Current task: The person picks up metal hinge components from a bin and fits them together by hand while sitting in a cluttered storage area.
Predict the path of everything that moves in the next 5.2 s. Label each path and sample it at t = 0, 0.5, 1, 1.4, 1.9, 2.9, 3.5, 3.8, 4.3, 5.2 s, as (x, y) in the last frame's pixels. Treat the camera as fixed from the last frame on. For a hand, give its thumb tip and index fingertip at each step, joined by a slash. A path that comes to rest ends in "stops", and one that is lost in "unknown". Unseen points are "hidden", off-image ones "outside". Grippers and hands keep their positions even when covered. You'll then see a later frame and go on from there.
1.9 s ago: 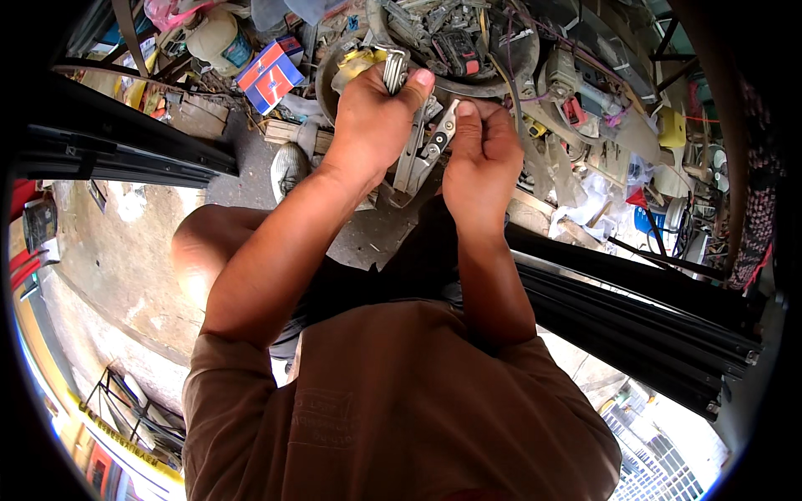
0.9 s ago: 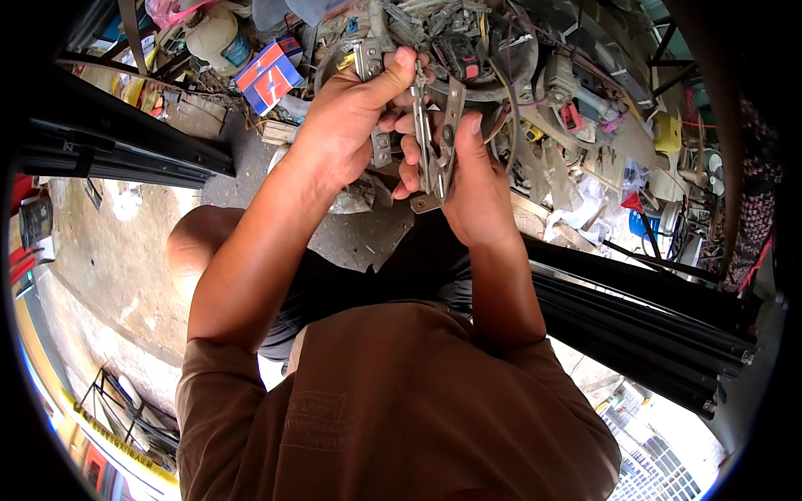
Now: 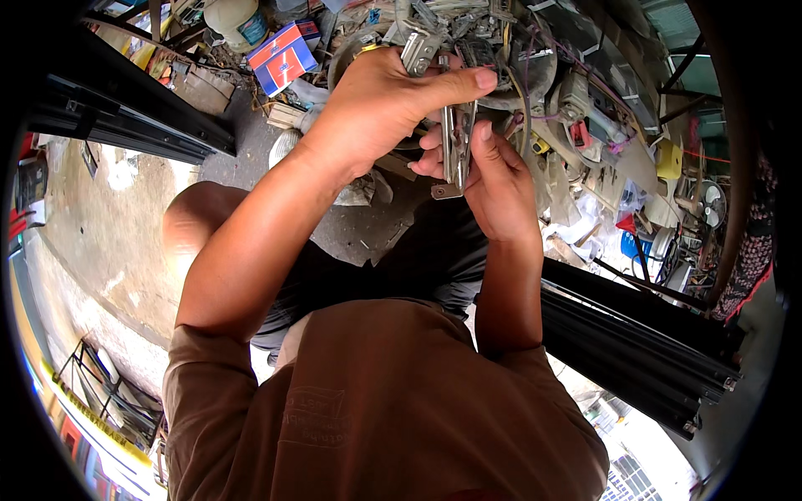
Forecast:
folding metal window hinge: (456, 130) (449, 128) (443, 129) (446, 131) (444, 132) (463, 138) (463, 134) (457, 132) (467, 126) (489, 115)
folding metal window hinge: (419, 55) (418, 47) (415, 49) (418, 51) (416, 55) (420, 56) (413, 54) (407, 56) (400, 99) (442, 68)
left hand: (488, 85)/(475, 89) (482, 80)/(463, 79) (465, 70)/(456, 83) (461, 79)/(446, 91) (459, 75)/(449, 84) (471, 66)/(479, 84) (471, 63)/(475, 78) (467, 63)/(466, 79) (434, 41)/(455, 69) (448, 73)/(453, 34)
right hand: (486, 122)/(440, 118) (481, 119)/(432, 117) (469, 112)/(425, 116) (467, 110)/(429, 123) (461, 115)/(429, 119) (479, 116)/(449, 118) (482, 107)/(447, 112) (479, 106)/(438, 112) (493, 107)/(445, 111) (454, 131)/(460, 116)

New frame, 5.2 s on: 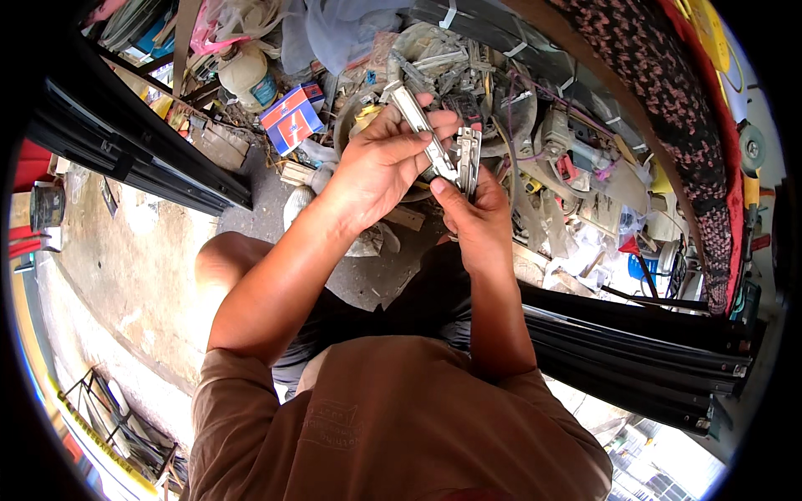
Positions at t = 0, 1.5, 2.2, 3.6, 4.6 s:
folding metal window hinge: (467, 165) (476, 181) (460, 194) (480, 182) (487, 192)
folding metal window hinge: (422, 130) (419, 143) (405, 147) (445, 152) (456, 156)
left hand: (427, 135)/(430, 99) (370, 92)/(448, 102) (363, 101)/(423, 121) (445, 185)/(460, 143) (448, 172)/(458, 142)
right hand: (438, 183)/(443, 169) (450, 186)/(447, 188) (420, 201)/(424, 196) (448, 194)/(446, 174) (457, 200)/(456, 184)

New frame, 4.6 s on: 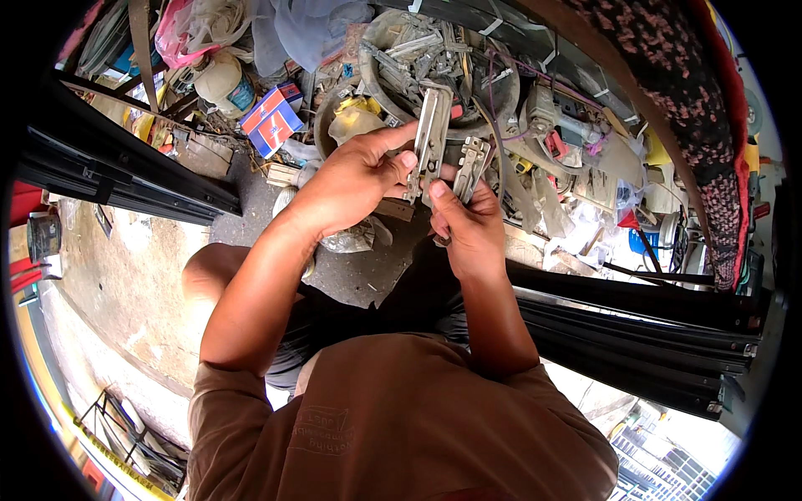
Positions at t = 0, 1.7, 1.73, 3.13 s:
folding metal window hinge: (467, 175) (575, 215) (600, 235) hidden
right hand: (435, 187)/(434, 171) (528, 204)/(531, 186) (553, 211)/(560, 191) unknown

